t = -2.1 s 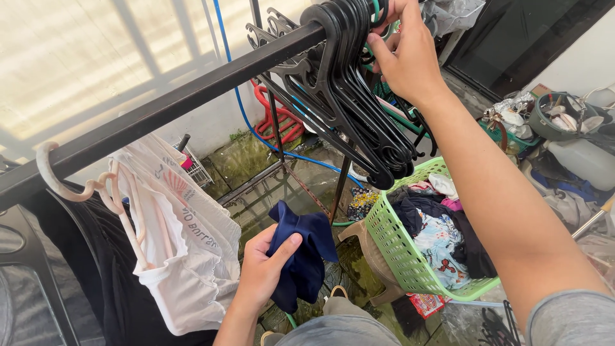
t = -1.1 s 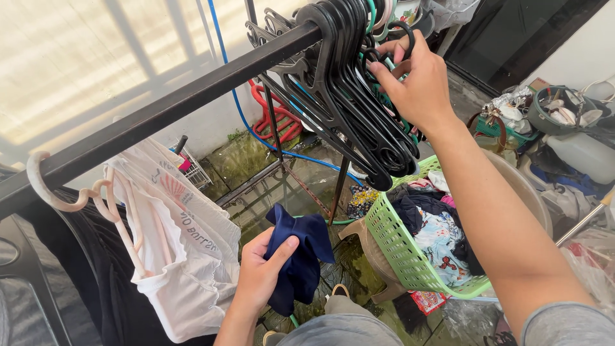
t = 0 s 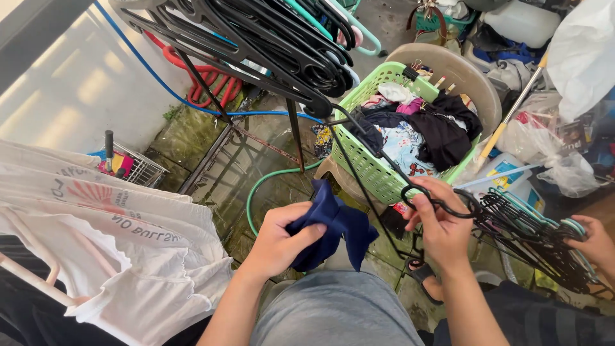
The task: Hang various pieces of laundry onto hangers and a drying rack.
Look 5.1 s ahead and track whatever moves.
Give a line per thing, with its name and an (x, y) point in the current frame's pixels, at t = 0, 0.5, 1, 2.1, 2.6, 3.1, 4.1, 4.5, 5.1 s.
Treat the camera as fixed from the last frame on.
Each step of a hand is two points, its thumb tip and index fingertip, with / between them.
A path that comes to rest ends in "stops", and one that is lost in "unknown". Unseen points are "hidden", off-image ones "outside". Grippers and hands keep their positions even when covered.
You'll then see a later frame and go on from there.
navy blue satin shorts: (332, 228) (302, 235) (291, 247) (363, 235) (353, 229) (292, 265) (291, 250) (280, 240) (296, 276)
thin black plastic hanger: (389, 178) (313, 252) (285, 294) (311, 304) (319, 314) (282, 303) (332, 214) (334, 221) (335, 235)
left hand: (320, 229)/(324, 223) (288, 209)/(274, 208) (279, 226)/(283, 222) (272, 227)/(279, 246) (272, 239)/(280, 257) (235, 224)/(250, 238) (234, 197)/(241, 187) (220, 228)/(184, 194) (189, 234)/(189, 239)
right hand: (419, 198)/(417, 184) (337, 290)/(335, 269) (321, 257)/(326, 231) (434, 193)/(425, 185) (392, 163)/(405, 146) (339, 338)/(320, 271) (383, 269)/(359, 249) (388, 266)/(365, 241) (473, 237)/(397, 238)

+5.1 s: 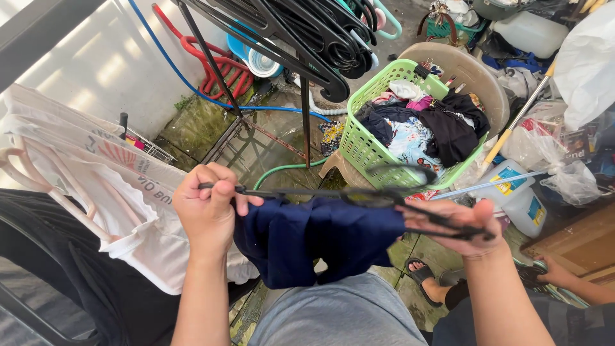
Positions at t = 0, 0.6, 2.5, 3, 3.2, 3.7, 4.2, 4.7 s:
navy blue satin shorts: (315, 235) (338, 211) (381, 195) (224, 175) (211, 187) (166, 181) stops
thin black plastic hanger: (356, 197) (352, 159) (421, 130) (97, 102) (60, 90) (103, 137) stops
left hand: (224, 183)/(219, 193) (198, 166)/(214, 177) (296, 219)/(277, 203) (290, 240)/(268, 229) (266, 237)/(266, 233) (291, 248)/(294, 247) (314, 219)/(308, 215) (321, 202)/(313, 199)
right hand: (483, 210)/(409, 215) (541, 172)/(505, 134) (488, 140)/(471, 150) (170, 125)/(155, 133) (106, 109)/(86, 111) (141, 172)/(139, 125) (412, 162)/(418, 155) (369, 131)/(384, 120)

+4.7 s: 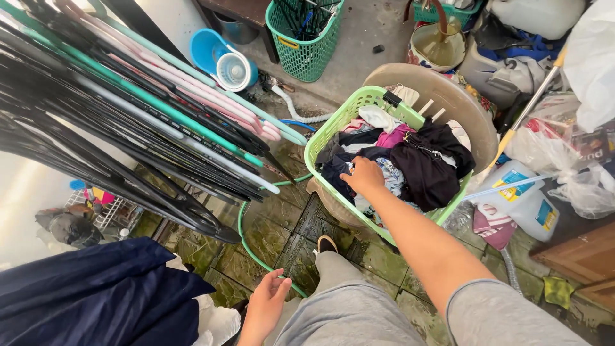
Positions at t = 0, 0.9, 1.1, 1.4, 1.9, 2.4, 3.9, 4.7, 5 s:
dark navy T-shirt: (346, 165) (360, 168) (366, 169) (384, 167) (434, 139) (563, 200) outside outside outside
left hand: (287, 282)/(281, 272) (291, 272)/(285, 262) (289, 273)/(283, 263) (289, 275)/(282, 263) (289, 285)/(284, 273) (324, 320)/(319, 282) outside outside outside
right hand: (340, 176)/(356, 158) (360, 177)/(363, 163) (366, 157)/(363, 148) (405, 119)/(403, 108) (541, 33)/(543, 15) outside outside/(294, 333) (377, 318)/(372, 299) (364, 312)/(359, 292)

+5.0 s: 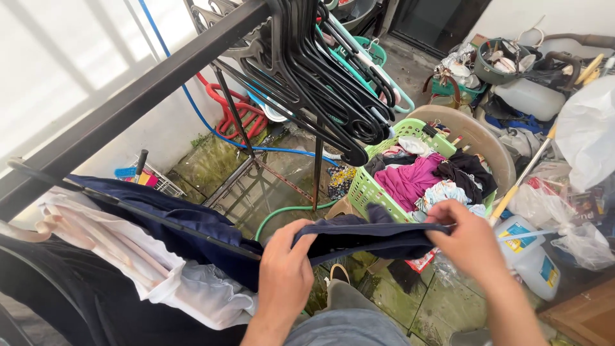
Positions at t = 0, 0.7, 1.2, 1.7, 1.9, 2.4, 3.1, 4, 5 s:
dark navy T-shirt: (365, 238) (344, 250) (345, 241) (341, 243) (337, 244) (332, 236) (317, 242) (357, 265) (359, 243)
green plastic hanger: (346, 62) (346, 62) (335, 56) (389, 63) (459, 134) (439, 281) (395, 291) (422, 285) (382, 237)
left hand: (304, 252)/(312, 233) (330, 255)/(340, 236) (326, 254)/(335, 234) (325, 251)/(334, 232) (323, 249)/(332, 232) (315, 237)/(326, 218) (378, 307)/(388, 279) (381, 266)/(375, 252) (340, 235)/(335, 223)
right hand: (426, 243)/(422, 228) (363, 67)/(355, 55) (334, 63)/(337, 52) (416, 73)/(415, 67) (496, 143)/(497, 142) (477, 308)/(467, 293) (381, 287)/(380, 287) (400, 255)/(374, 255) (449, 242)/(430, 239)

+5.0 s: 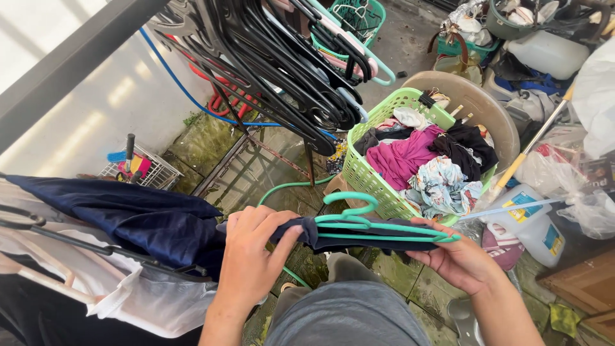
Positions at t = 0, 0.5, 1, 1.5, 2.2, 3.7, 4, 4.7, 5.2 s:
dark navy T-shirt: (332, 234) (348, 239) (339, 245) (351, 243) (350, 231) (365, 245) (363, 244) (347, 251) (289, 213)
green plastic hanger: (356, 226) (363, 228) (371, 236) (381, 234) (398, 226) (362, 217) (362, 220) (357, 229) (246, 179)
left hand: (300, 231)/(294, 219) (309, 232)/(307, 217) (323, 237)/(319, 224) (317, 236)/(312, 218) (277, 211)/(274, 193) (294, 221)/(281, 215) (292, 221)/(280, 215) (289, 223)/(276, 214) (260, 229)/(225, 209)
right hand: (432, 226)/(413, 223) (457, 223)/(446, 216) (430, 261)/(411, 234) (412, 254)/(408, 238) (445, 248)/(445, 234) (479, 250)/(473, 228) (488, 249)/(476, 223) (403, 259)/(395, 243) (294, 216)/(284, 203)

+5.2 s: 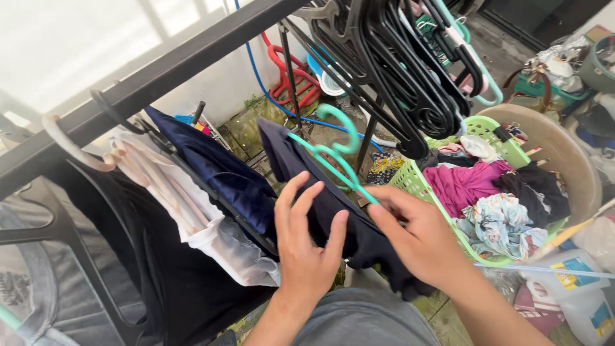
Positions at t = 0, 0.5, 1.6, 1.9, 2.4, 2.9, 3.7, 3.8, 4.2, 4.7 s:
dark navy T-shirt: (336, 211) (187, 117) (245, 179) stops
green plastic hanger: (334, 165) (212, 100) (266, 169) stops
light blue patterned garment: (498, 227) (498, 227) (498, 227) (476, 210) (507, 184) (483, 201) (591, 157) outside outside outside
left hand: (341, 215)/(317, 187) (298, 243)/(262, 216) (437, 251)/(447, 237) (443, 230)/(453, 210) (446, 212)/(452, 194) (440, 217)/(445, 199) (438, 235)/(442, 218) (443, 236)/(448, 220) (535, 229)/(539, 187) (509, 265)/(519, 252)
right hand: (372, 211)/(361, 197) (247, 152)/(237, 123) (488, 224)/(510, 218) (466, 215)/(484, 216) (520, 170)/(522, 169) (510, 190)/(520, 182) outside outside outside outside

